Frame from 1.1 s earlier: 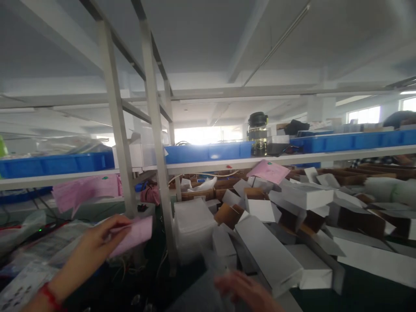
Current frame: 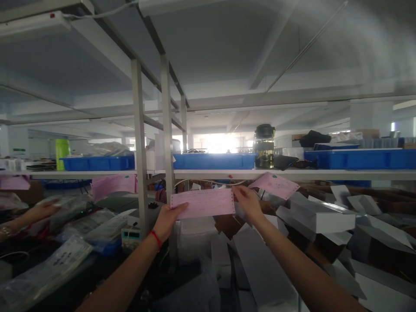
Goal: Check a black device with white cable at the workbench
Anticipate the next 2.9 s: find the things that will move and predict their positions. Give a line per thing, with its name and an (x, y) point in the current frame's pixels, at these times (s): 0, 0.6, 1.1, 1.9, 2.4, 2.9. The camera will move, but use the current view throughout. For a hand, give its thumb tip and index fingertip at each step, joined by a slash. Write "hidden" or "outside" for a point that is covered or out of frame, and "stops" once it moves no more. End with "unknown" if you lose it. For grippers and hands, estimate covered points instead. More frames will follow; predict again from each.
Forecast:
pink paper slip: (202, 203) (207, 191) (211, 182) (217, 184) stops
left hand: (189, 204)/(189, 202) (195, 189)/(194, 188) (204, 181)/(203, 180) (182, 222)/(178, 222) outside outside
right hand: (231, 187)/(229, 190) (235, 173)/(236, 176) (227, 177)/(227, 178) (260, 245)/(256, 250) unknown

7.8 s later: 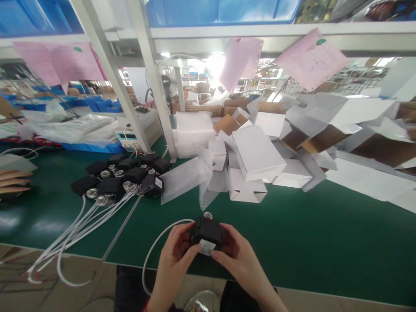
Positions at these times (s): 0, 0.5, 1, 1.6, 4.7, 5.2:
black device with white cable: (207, 234) (218, 235) (228, 237) (223, 248) hidden hidden
left hand: (198, 244)/(195, 228) (216, 251)/(207, 221) (213, 260)/(211, 238) (221, 259)/(209, 235) (196, 99)/(189, 71) (199, 124)/(195, 111)
right hand: (211, 253)/(213, 228) (221, 252)/(221, 230) (227, 252)/(234, 225) (224, 267)/(229, 226) unknown

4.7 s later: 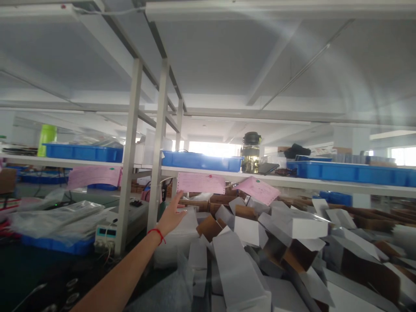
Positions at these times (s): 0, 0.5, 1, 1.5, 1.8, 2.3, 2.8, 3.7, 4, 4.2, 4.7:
left hand: (185, 211)/(184, 191) (181, 241)/(181, 225) unknown

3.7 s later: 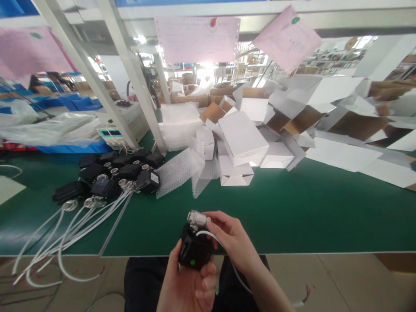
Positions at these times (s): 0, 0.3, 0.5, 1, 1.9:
black device with white cable: (195, 247) (196, 242) (190, 239) (222, 252) (212, 252)
left hand: (190, 244)/(215, 252) (193, 241)/(215, 248) (195, 243)/(202, 239) (223, 269)/(200, 239) (218, 261)/(196, 239)
right hand: (205, 221)/(199, 219) (208, 222)/(202, 217) (212, 244)/(206, 216) (213, 244)/(206, 238) (214, 260)/(205, 239)

